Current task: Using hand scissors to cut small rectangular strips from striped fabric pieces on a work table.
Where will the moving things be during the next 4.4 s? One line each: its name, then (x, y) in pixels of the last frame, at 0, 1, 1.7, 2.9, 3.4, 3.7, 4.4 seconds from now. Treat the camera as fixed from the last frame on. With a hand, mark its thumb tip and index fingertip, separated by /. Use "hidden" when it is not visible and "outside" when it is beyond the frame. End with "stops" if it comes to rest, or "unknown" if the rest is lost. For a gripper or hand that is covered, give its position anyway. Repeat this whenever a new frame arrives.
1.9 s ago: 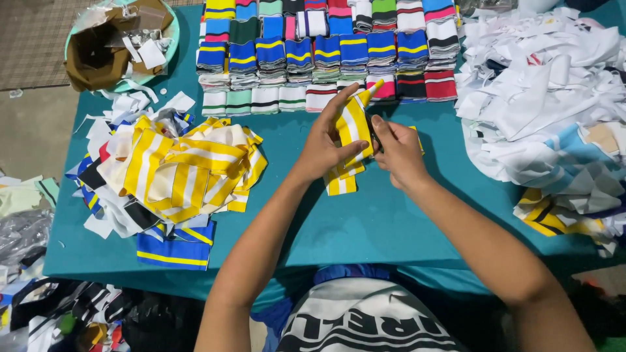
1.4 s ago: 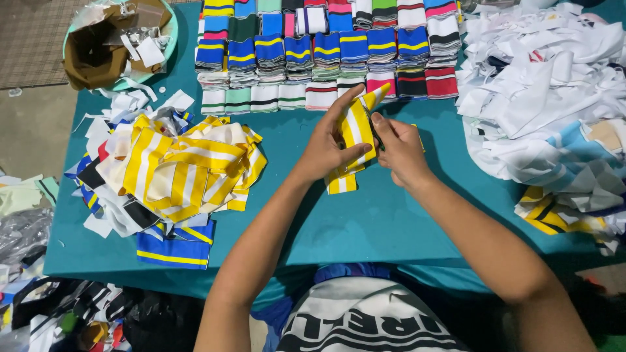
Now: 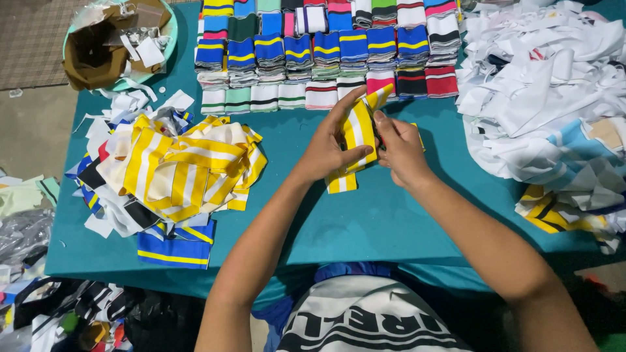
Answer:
red-handled thread snips: (379, 140) (402, 106) (400, 106) (399, 97) (375, 112) (360, 130) (363, 135)
long yellow and white striped fabric strip: (359, 130) (358, 122) (365, 129) (354, 123) (345, 124) (340, 125) (342, 119)
left hand: (374, 152)/(365, 90) (347, 117)/(338, 75) (369, 130)/(372, 138) (360, 123)/(347, 105) (344, 115)/(318, 67) (349, 114)/(325, 66) (348, 116)/(320, 65)
right hand: (374, 108)/(376, 142) (379, 101)/(387, 114) (381, 112)/(391, 120) (387, 96)/(384, 112) (389, 112)/(373, 101) (367, 117)/(363, 150) (365, 117)/(362, 149)

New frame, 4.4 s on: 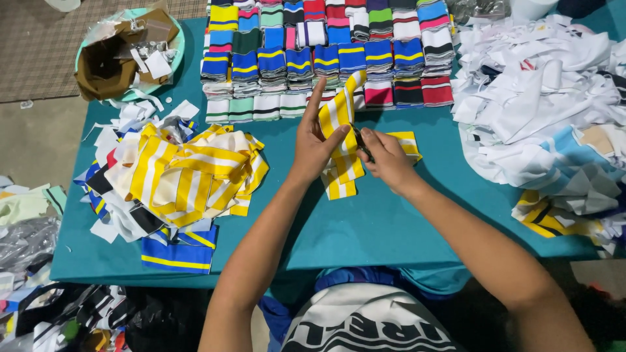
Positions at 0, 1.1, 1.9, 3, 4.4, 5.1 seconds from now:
red-handled thread snips: (362, 143) (369, 139) (359, 124) (364, 125) (375, 125) (377, 125)
long yellow and white striped fabric strip: (341, 127) (350, 131) (343, 134) (346, 130) (350, 117) (354, 115)
left hand: (347, 124)/(320, 77) (361, 132)/(331, 78) (342, 109)/(339, 84) (358, 117)/(347, 80) (368, 123)/(353, 77) (374, 131)/(359, 82)
right hand: (363, 125)/(361, 156) (374, 118)/(366, 148) (360, 101)/(356, 145) (365, 116)/(352, 121) (373, 104)/(364, 122) (373, 103)/(363, 111)

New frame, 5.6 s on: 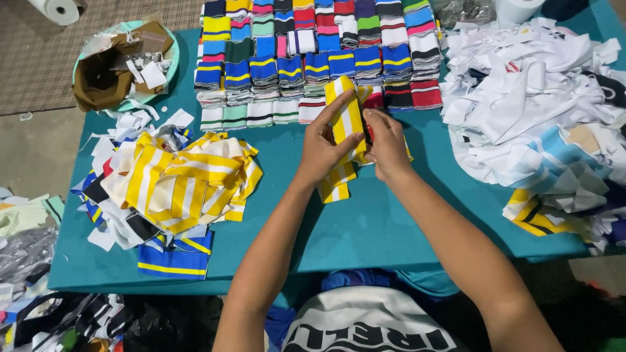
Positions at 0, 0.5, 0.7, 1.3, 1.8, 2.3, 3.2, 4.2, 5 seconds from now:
red-handled thread snips: (368, 129) (357, 127) (355, 134) (363, 133) (364, 133) (354, 130) stops
long yellow and white striped fabric strip: (347, 121) (333, 137) (333, 137) (341, 129) (342, 129) (337, 141) stops
left hand: (364, 136)/(352, 92) (330, 111)/(327, 90) (337, 116)/(327, 88) (355, 125)/(342, 92) (355, 122)/(339, 91) (339, 118)/(330, 94) (345, 126)/(341, 97) (347, 133)/(344, 96) (348, 137)/(347, 97)
right hand: (363, 109)/(354, 113) (358, 117)/(346, 128) (352, 119)/(348, 137) (358, 107)/(354, 135) (362, 113)/(353, 125) (354, 119)/(345, 133) stops

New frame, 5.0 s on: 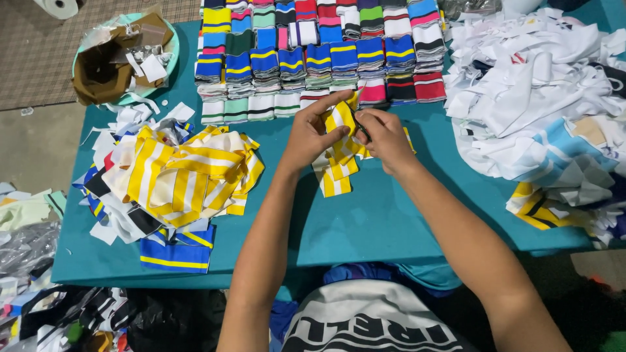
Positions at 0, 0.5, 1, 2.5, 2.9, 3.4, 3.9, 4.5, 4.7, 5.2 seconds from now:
red-handled thread snips: (359, 125) (360, 125) (359, 125) (364, 120) (365, 106) (363, 126) (428, 81) (397, 94) (382, 104) (417, 87)
long yellow and white striped fabric strip: (340, 137) (341, 136) (341, 137) (341, 136) (337, 135) (311, 125) (354, 98) (352, 126) (351, 129) (365, 119)
left hand: (351, 129)/(349, 89) (352, 133)/(352, 92) (354, 134)/(352, 90) (349, 130)/(346, 87) (345, 118)/(333, 82) (245, 90)/(237, 90) (261, 92)/(292, 81) (355, 118)/(352, 118) (347, 112)/(348, 116) (361, 124)/(363, 119)
right hand: (359, 113)/(351, 126) (360, 116)/(348, 117) (359, 116)/(349, 114) (363, 107)/(358, 125) (350, 108)/(348, 115) (354, 148)/(360, 137) (408, 97)/(409, 93) (374, 91)/(377, 95) (348, 119)/(356, 102) (390, 75)/(394, 91)

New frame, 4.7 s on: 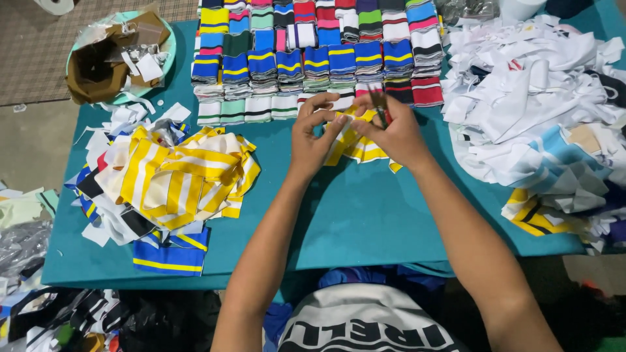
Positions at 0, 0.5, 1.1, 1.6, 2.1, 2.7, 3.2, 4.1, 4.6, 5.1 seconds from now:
red-handled thread snips: (380, 108) (415, 91) (393, 93) (412, 83) (354, 123) (253, 223) (232, 264) (231, 256) (235, 271) (390, 95)
long yellow and white striped fabric strip: (349, 132) (363, 123) (197, 151) (193, 161) stops
yellow and white striped fabric strip: (376, 150) (376, 150) (376, 150) (376, 150) (376, 150) (376, 150) (376, 150) (376, 150) (376, 150) (370, 138)
left hand: (345, 116)/(346, 119) (359, 128)/(361, 122) (204, 132)/(184, 129) (408, 105)/(405, 102) (421, 123)/(422, 123) (432, 137)/(434, 134) (437, 139)/(439, 139) (436, 137)/(438, 138) (433, 139)/(437, 137) (363, 134)/(363, 128)
right hand: (346, 122)/(354, 105) (389, 78)/(393, 95) (382, 95)/(388, 89) (405, 96)/(415, 74) (349, 125)/(342, 118) (258, 215)/(248, 210) (237, 255)/(231, 255) (234, 250)/(234, 247) (236, 260)/(238, 261) (362, 100)/(369, 97)

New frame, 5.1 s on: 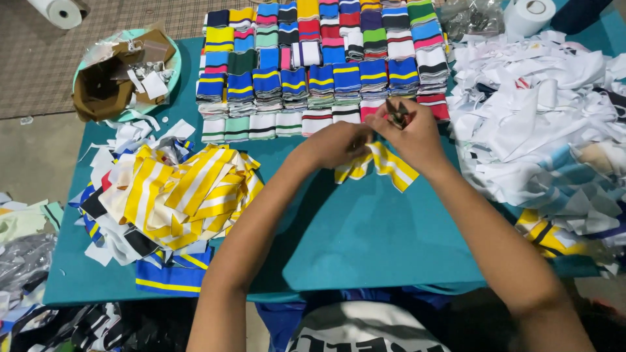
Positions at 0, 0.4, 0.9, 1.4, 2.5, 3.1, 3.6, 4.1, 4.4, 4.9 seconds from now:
red-handled thread snips: (396, 115) (400, 122) (388, 129) (446, 97) (392, 134) (388, 139) (385, 143) (384, 137) (383, 134) (391, 133)
yellow and white striped fabric strip: (377, 161) (353, 151) (358, 149) (360, 160) (353, 161) (353, 159) (353, 159) (350, 157) (348, 154) (356, 151)
left hand: (368, 152)/(368, 146) (358, 142)/(352, 130) (361, 155)/(365, 128) (344, 204)/(346, 207) (335, 126)/(342, 178) (359, 158)/(353, 169) (360, 155)/(353, 172) (349, 148)/(355, 157) (356, 158)/(353, 152) (360, 162)/(339, 119)
right hand: (367, 120)/(374, 117) (378, 136)/(383, 144) (368, 150)/(375, 152) (419, 102)/(418, 97) (364, 153)/(358, 149) (365, 150)/(365, 144) (359, 153)/(363, 152) (362, 149)/(366, 148) (364, 146)/(365, 147) (368, 144)/(364, 138)

